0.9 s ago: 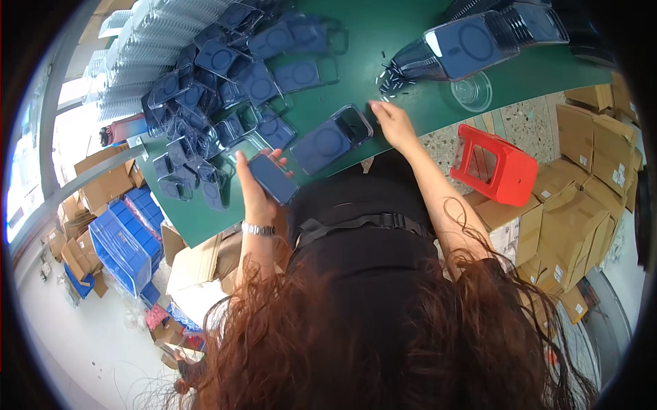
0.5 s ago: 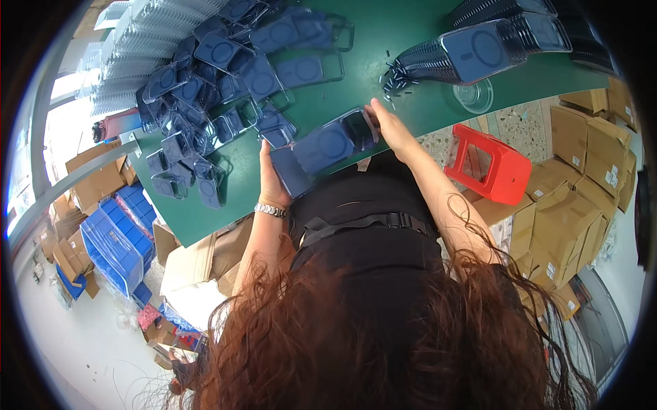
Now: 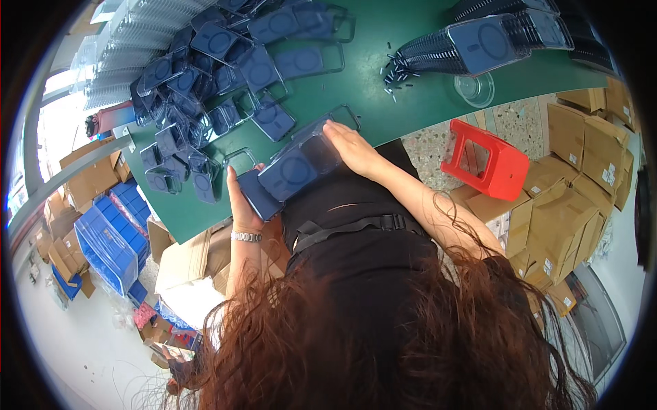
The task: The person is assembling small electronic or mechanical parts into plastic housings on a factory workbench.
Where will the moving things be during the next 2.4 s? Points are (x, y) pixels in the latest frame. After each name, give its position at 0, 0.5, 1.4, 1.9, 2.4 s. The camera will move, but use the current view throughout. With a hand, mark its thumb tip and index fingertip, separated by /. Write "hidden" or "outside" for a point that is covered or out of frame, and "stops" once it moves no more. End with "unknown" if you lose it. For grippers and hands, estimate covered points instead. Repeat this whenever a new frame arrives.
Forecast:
stack of blue phone cases: (301, 164) (315, 143) (324, 143) stops
single blue phone case: (256, 189) (275, 165) (271, 170) (278, 162) (267, 170)
left hand: (227, 166)/(261, 164) (251, 136)/(283, 140) (246, 145)/(279, 148) (251, 134)/(289, 136) (236, 145)/(275, 143)
right hand: (331, 126)/(330, 121) (356, 103)/(348, 107) (363, 116)/(362, 110) (369, 114)/(370, 110) (379, 115)/(383, 110)

